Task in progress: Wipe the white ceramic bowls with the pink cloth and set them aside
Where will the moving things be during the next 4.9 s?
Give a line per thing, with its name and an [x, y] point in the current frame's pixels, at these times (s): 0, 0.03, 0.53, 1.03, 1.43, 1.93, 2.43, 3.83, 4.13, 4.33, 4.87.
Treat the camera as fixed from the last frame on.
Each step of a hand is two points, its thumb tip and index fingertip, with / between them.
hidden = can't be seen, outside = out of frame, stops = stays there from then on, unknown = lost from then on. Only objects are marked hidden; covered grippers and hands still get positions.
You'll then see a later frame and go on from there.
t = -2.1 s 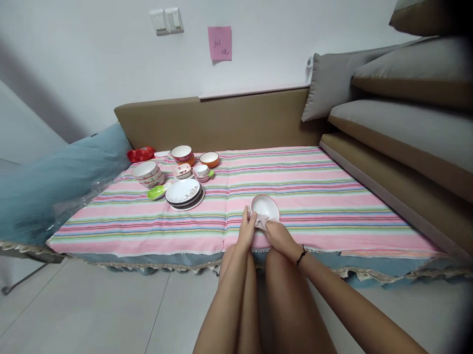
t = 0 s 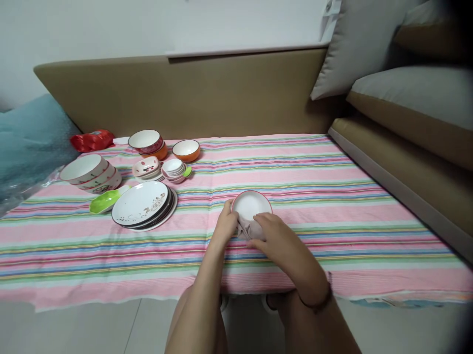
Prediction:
pale pink cloth: [249, 229] [248, 229] [250, 228] [261, 229] [254, 224] [255, 225] [251, 225] [254, 221] [258, 220] [251, 227] [244, 227]
left hand: [237, 217]/[240, 201] [237, 217]/[240, 201] [238, 206]/[243, 202] [245, 203]/[245, 211] [241, 198]/[244, 197] [244, 200]/[246, 194] [243, 200]/[247, 194] [244, 195]/[252, 196] [248, 197]/[244, 194] [247, 202]/[246, 198] [239, 200]/[244, 198]
right hand: [246, 239]/[245, 228] [245, 238]/[246, 227] [257, 237]/[243, 231] [246, 231]/[236, 229] [256, 235]/[245, 226] [258, 233]/[249, 231] [257, 229]/[245, 233] [245, 230]/[242, 218] [248, 223]/[248, 224] [247, 232]/[243, 231] [248, 232]/[243, 225]

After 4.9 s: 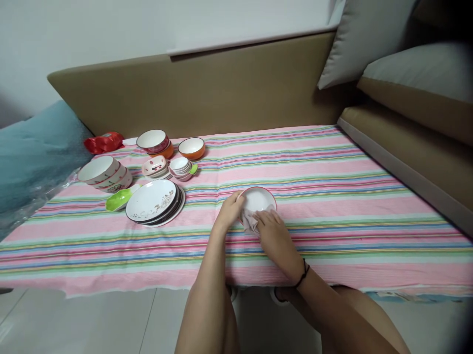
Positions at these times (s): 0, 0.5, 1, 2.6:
white ceramic bowl: [258, 205] [261, 207] [266, 201] [261, 231]
pale pink cloth: [251, 221] [257, 220] [261, 215] [266, 243]
left hand: [244, 195]/[249, 193] [250, 193]/[255, 191] [255, 197]/[253, 192] [253, 238]/[241, 223]
right hand: [255, 226]/[249, 219] [252, 227]/[248, 223] [257, 222]/[262, 229] [258, 254]/[257, 252]

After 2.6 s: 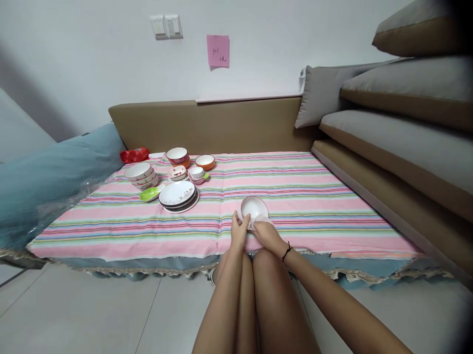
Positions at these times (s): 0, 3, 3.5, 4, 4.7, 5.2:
right hand: [252, 227]/[251, 229] [255, 229]/[252, 229] [252, 228]/[252, 229] [251, 230]/[250, 229] [259, 231]/[251, 233] [264, 231]/[254, 230]

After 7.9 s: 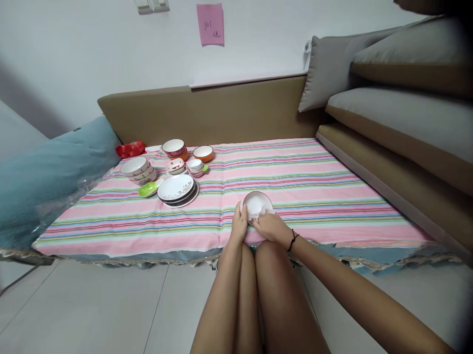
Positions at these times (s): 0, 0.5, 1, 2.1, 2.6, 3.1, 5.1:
left hand: [245, 204]/[245, 200] [248, 207]/[245, 200] [245, 206]/[243, 200] [248, 207]/[245, 200] [246, 207]/[243, 201] [247, 206]/[245, 200] [258, 210]/[245, 198]

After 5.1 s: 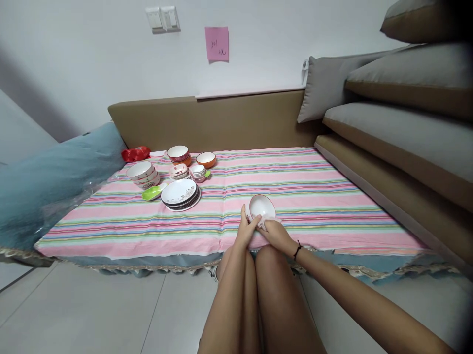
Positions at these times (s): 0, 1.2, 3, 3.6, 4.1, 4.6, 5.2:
white ceramic bowl: [262, 209] [259, 210] [258, 210] [257, 211] [256, 210] stops
left hand: [259, 215]/[247, 203] [251, 211]/[245, 202] [251, 210]/[244, 202] [247, 210]/[242, 206] [248, 210]/[242, 206] [238, 209]/[240, 210] [240, 209]/[240, 209]

